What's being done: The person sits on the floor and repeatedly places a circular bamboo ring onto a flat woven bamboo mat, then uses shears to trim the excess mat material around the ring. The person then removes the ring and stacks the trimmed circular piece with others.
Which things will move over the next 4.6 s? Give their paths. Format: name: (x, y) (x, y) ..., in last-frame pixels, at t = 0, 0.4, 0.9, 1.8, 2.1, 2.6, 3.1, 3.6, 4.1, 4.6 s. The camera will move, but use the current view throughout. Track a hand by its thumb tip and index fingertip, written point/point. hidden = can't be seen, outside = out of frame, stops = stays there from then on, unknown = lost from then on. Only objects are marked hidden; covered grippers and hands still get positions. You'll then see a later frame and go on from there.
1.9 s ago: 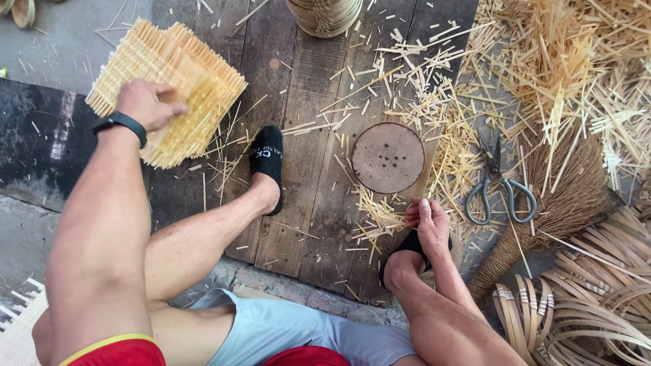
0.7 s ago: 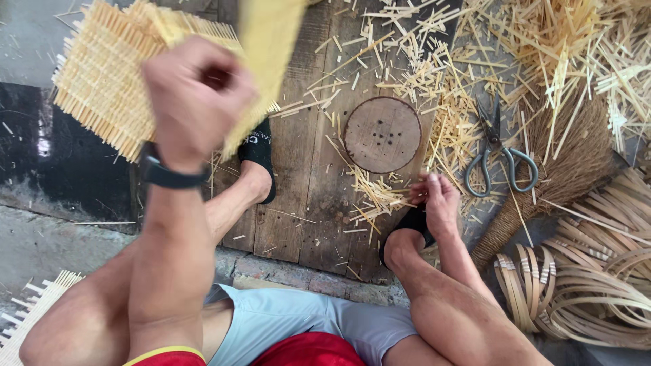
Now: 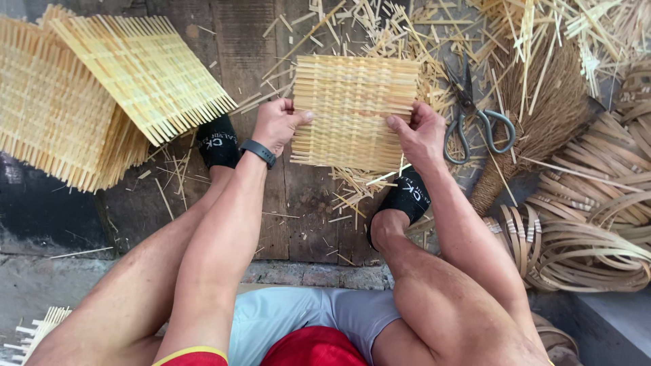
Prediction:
woven bamboo mat: (354, 112) (352, 113) (349, 118) (346, 124) stops
thin bamboo ring: hidden hidden hidden outside (650, 243) (467, 169) (423, 252) (416, 262) (395, 172) (378, 187)
left hand: (309, 112)/(304, 107) (332, 132)/(339, 81) (338, 166)/(359, 130) (401, 176)/(408, 142) (510, 235)/(531, 217) (360, 126)/(401, 117) (394, 189)/(425, 173) (377, 116)/(376, 190) (304, 111)/(353, 104) (341, 113)/(326, 139)
right hand: (388, 117)/(395, 105) (386, 120)/(395, 111) (424, 144)/(440, 132) outside outside (487, 261)/(497, 249) (422, 226)/(450, 212) (392, 192)/(402, 187) (547, 119)/(486, 131) (446, 126)/(447, 174)

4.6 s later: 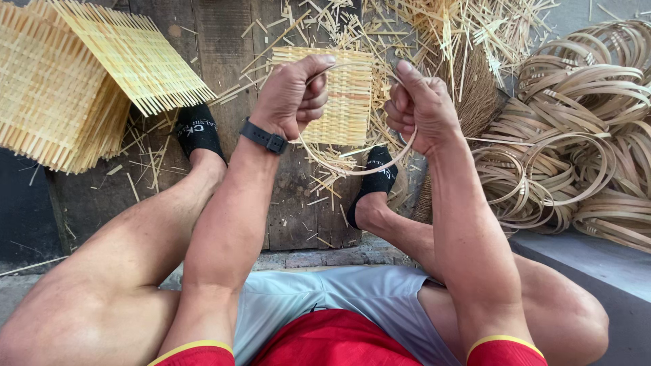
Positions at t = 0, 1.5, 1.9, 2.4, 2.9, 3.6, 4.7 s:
woven bamboo mat: (328, 97) (328, 97) (328, 97) (331, 84) (327, 90) (323, 104) (347, 75)
thin bamboo ring: (358, 119) (319, 102) (320, 102) (324, 100) (327, 101) (321, 106) (337, 102)
large metal shears: (415, 111) (415, 111) (415, 111) (415, 111) (415, 111) (415, 111) (413, 125)
left hand: (328, 54)/(316, 78) (284, 97)/(279, 93) (286, 98)/(282, 93) (328, 62)/(326, 52) (325, 60)/(323, 65) (329, 88)/(321, 70) (344, 122)/(347, 74)
right hand: (404, 64)/(408, 103) (354, 101)/(358, 96) (354, 101)/(358, 96) (308, 141)/(309, 91) (325, 108)/(332, 77) (405, 43)/(416, 44) (397, 154)/(416, 148)

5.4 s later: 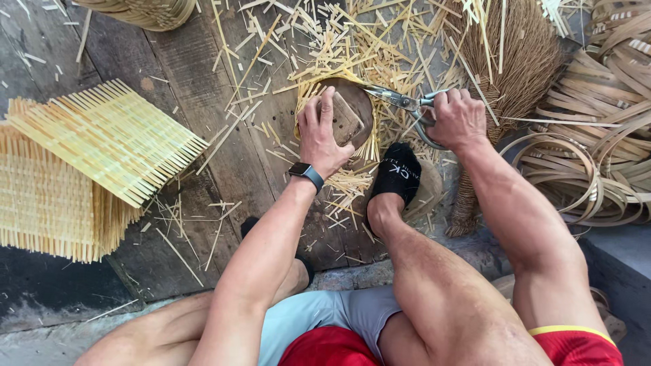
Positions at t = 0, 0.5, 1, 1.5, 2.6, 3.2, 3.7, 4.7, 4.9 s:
large metal shears: (415, 105) (399, 100) (393, 101) (400, 105) (389, 100) (399, 106) (421, 90) (455, 79) (455, 79)
round wooden mold with block handle: (338, 115) (337, 123) (339, 120) (332, 125) (339, 125) (337, 129) (338, 130) (332, 115) (332, 117)
left hand: (346, 144)/(328, 87) (324, 145)/(356, 95) (344, 150)/(339, 94) (330, 155)/(348, 109) (348, 149)/(345, 101) (328, 151)/(350, 107) (328, 151)/(356, 119) (347, 139)/(319, 90) (331, 112)/(309, 84)
right hand: (427, 111)/(443, 104) (410, 111)/(429, 97) (409, 111)/(428, 99) (413, 111)/(432, 106) (407, 119)/(426, 97) (418, 119)/(436, 110) (426, 107)/(443, 104) (416, 161)/(405, 150) (422, 133)/(419, 127)

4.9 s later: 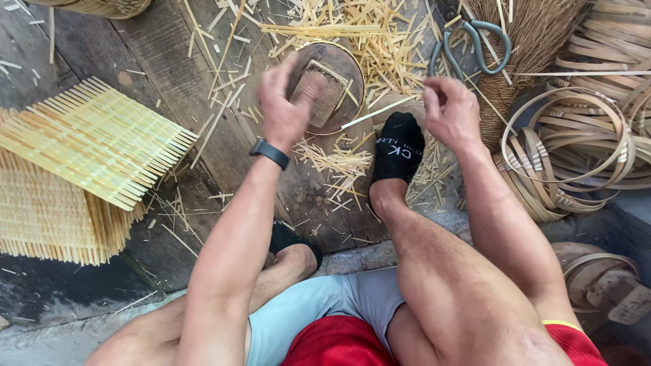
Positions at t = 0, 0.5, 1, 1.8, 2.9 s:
thin bamboo ring: (322, 88) (333, 96) (331, 97) (326, 91) (283, 91)
round wooden mold with block handle: (322, 88) (333, 97) (331, 97) (325, 92) (369, 120)
left hand: (320, 83)/(293, 53) (331, 49)/(323, 41) (292, 94)/(285, 91) (316, 120)/(316, 117) (241, 61)/(246, 71)
right hand: (424, 96)/(422, 90) (365, 79)/(367, 75) (366, 99)/(368, 98) (357, 112)/(361, 115) (402, 125)/(384, 108)

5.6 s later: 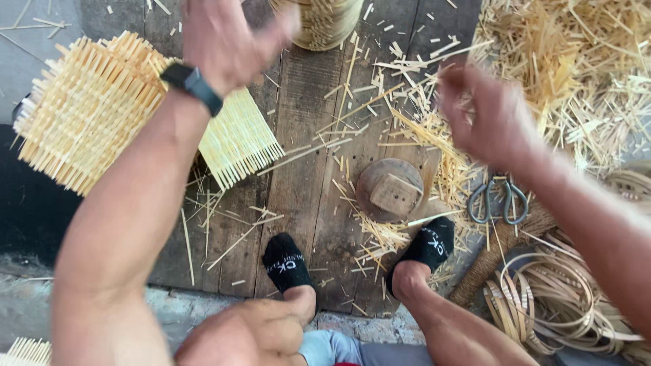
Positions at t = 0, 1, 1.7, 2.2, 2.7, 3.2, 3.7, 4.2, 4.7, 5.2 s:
woven bamboo mat: (232, 132) (268, 147) (384, 176) (383, 176) (383, 178) (377, 180) (391, 180) stops
thin bamboo ring: hidden hidden (542, 298) (542, 298) (542, 298) (542, 298) (537, 296) (556, 241) (477, 278) (444, 240)
round wooden mold with block handle: (390, 190) (417, 195) hidden hidden hidden hidden hidden hidden hidden hidden
left hand: (295, 84)/outside (244, 146)/(244, 131) (358, 157)/(328, 124) (344, 181)/(339, 171) (365, 209)/(393, 174) (361, 228)/(385, 187) (397, 222)/(408, 181) (553, 240)/(568, 233) (500, 192)/(479, 248) (459, 176)/(450, 213)
right hand: (438, 106)/(445, 80) (431, 194)/(434, 185) (410, 200)/(411, 192) (408, 203)/(409, 195) (405, 205)/(406, 198) (475, 250)/(486, 246) (585, 333)/(595, 332) (581, 337)/(604, 327) (489, 269)/(499, 254) (465, 214)/(476, 202)

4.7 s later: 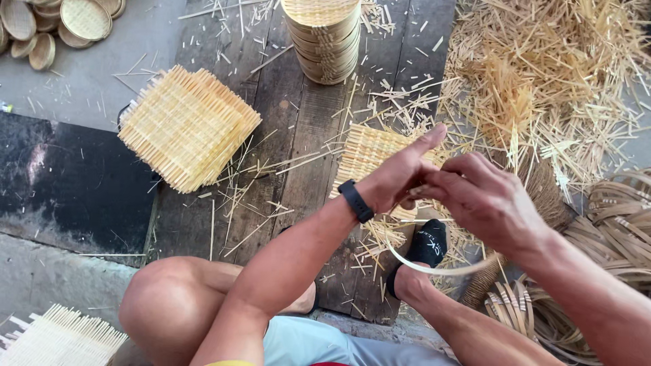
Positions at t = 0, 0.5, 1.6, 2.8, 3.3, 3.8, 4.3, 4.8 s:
woven bamboo mat: (378, 163) (378, 163) (378, 163) (378, 163) (378, 163) (398, 171) (384, 177) (385, 184)
thin bamboo ring: (442, 229) (421, 212) (387, 178) (377, 184) (378, 185) (385, 187) (380, 189) (378, 187)
left hand: (435, 133)/(429, 183) (415, 139)/(414, 172) (360, 159)/(357, 156) (348, 179)/(344, 172) (348, 180)/(345, 174) (389, 155)/(388, 152) (386, 152)/(384, 157) (396, 166)/(389, 154)
right hand: (434, 192)/(438, 176) (422, 166)/(433, 161) (425, 182)/(427, 183) (412, 183)/(416, 180) (412, 182)/(418, 179) (360, 205)/(363, 174) (393, 157)/(394, 156) (452, 156)/(446, 165)

